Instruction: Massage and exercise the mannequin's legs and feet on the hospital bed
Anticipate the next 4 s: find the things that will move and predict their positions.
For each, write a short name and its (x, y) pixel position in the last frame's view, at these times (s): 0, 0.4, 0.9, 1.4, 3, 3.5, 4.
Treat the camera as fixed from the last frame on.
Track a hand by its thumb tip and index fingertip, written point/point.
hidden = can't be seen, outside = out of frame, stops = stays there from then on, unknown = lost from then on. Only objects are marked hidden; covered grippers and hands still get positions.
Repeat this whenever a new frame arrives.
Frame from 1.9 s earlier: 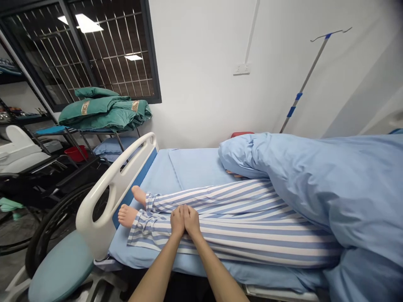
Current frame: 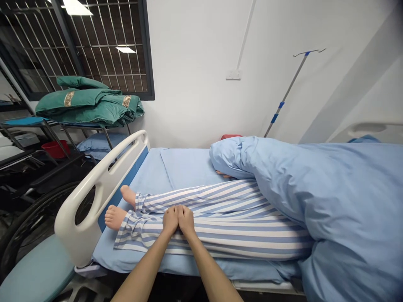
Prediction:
left hand: (177, 207)/(180, 211) (180, 203)/(182, 210) (180, 206)/(182, 210) (181, 207)/(183, 210) (187, 208)/(190, 211) (190, 208)/(191, 211) (192, 204)/(194, 209)
right hand: (180, 204)/(177, 213) (183, 203)/(180, 212) (182, 204)/(178, 213) (186, 205)/(182, 214) (191, 202)/(187, 211) (194, 205)/(191, 214) (199, 203)/(193, 211)

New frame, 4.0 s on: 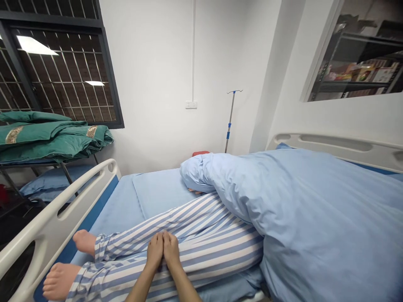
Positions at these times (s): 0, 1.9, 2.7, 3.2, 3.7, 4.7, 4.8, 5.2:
left hand: (161, 234)/(165, 239) (165, 236)/(169, 239) (168, 238)/(170, 240) (169, 242)/(171, 238) (172, 241)/(173, 239) (175, 237)/(177, 233) (175, 237)/(177, 233) (178, 237)/(180, 235)
right hand: (166, 231)/(162, 242) (170, 233)/(166, 244) (171, 232)/(170, 244) (172, 232)/(169, 244) (175, 233)/(174, 245) (178, 230)/(177, 241) (177, 229)/(177, 241) (184, 231)/(185, 244)

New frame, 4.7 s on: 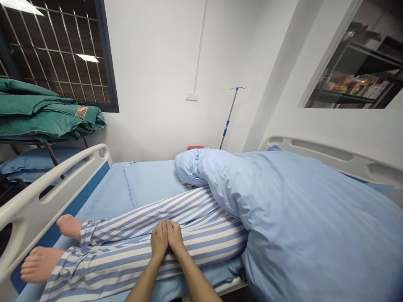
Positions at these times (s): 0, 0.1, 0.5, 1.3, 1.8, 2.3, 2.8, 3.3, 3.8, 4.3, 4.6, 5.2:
left hand: (164, 226)/(166, 223) (164, 226)/(166, 223) (167, 226)/(169, 225) (170, 219)/(174, 226) (172, 227)/(173, 225) (173, 226)/(175, 229) (176, 221)/(178, 230) (180, 223)/(183, 229) (181, 225)/(182, 230) unknown
right hand: (167, 220)/(166, 231) (167, 219)/(166, 231) (174, 221)/(173, 233) (177, 220)/(176, 230) (175, 222)/(173, 232) (179, 219)/(177, 231) (183, 219)/(181, 231) (185, 219)/(183, 230) (186, 218)/(184, 229) (190, 219)/(188, 230) (194, 217)/(192, 227) (193, 218)/(194, 229)

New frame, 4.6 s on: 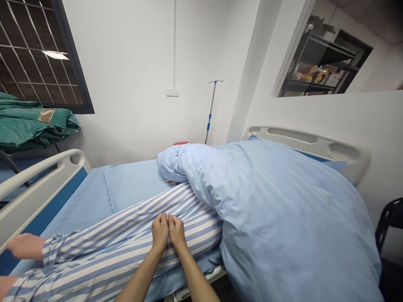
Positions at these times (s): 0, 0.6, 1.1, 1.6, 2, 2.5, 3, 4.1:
left hand: (164, 215)/(166, 225) (167, 221)/(169, 225) (169, 222)/(170, 224) (170, 219)/(173, 225) (173, 212)/(176, 220) (174, 217)/(177, 222) (176, 217)/(179, 222) unknown
right hand: (170, 216)/(168, 226) (169, 217)/(170, 228) (172, 214)/(172, 226) (174, 213)/(174, 225) (178, 211)/(178, 221) (176, 211)/(176, 222) (181, 210)/(182, 222) (187, 208)/(188, 219)

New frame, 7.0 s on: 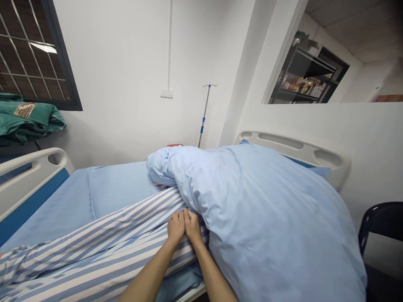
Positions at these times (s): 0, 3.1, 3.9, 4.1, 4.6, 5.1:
right hand: (185, 209)/(182, 218) (79, 255)/(81, 268) (29, 266)/(24, 285) (34, 263)/(28, 283) (33, 266)/(27, 284) (27, 268)/(22, 287)

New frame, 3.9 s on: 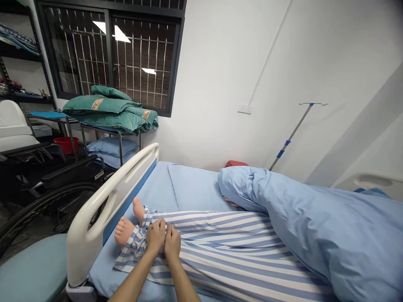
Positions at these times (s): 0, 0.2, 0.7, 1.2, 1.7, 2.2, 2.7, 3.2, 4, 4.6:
left hand: (163, 219)/(165, 226) (165, 217)/(167, 226) (166, 227)/(167, 232) unknown
right hand: (170, 224)/(164, 234) (172, 223)/(167, 235) (170, 225)/(165, 234) (168, 224)/(163, 235) (175, 223)/(169, 233) (175, 224)/(169, 233) (173, 225)/(170, 233) (178, 227)/(171, 235) (186, 223)/(179, 234) (189, 227)/(182, 236)

